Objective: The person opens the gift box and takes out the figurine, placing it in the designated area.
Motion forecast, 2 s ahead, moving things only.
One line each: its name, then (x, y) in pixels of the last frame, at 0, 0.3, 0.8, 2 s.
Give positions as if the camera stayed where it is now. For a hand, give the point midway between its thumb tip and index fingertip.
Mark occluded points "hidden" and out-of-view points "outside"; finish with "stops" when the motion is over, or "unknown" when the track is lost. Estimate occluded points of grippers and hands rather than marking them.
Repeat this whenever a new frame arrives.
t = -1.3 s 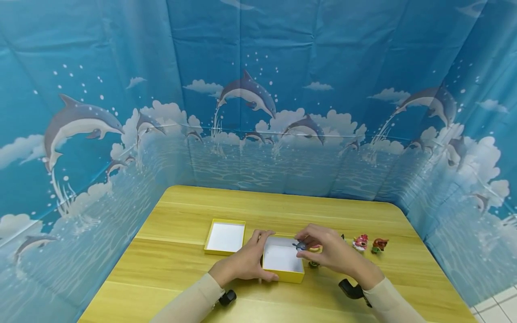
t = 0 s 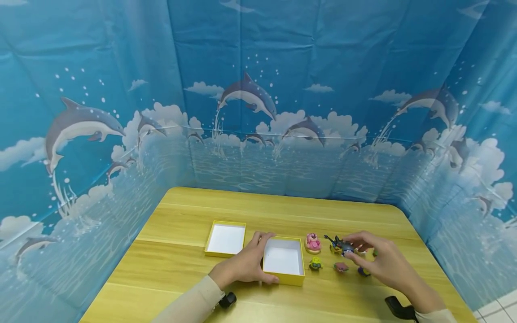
small blue-grey figurine: (347, 250) (362, 251) (380, 255) (385, 268)
right hand: (353, 248) (365, 250) (386, 253) (392, 264)

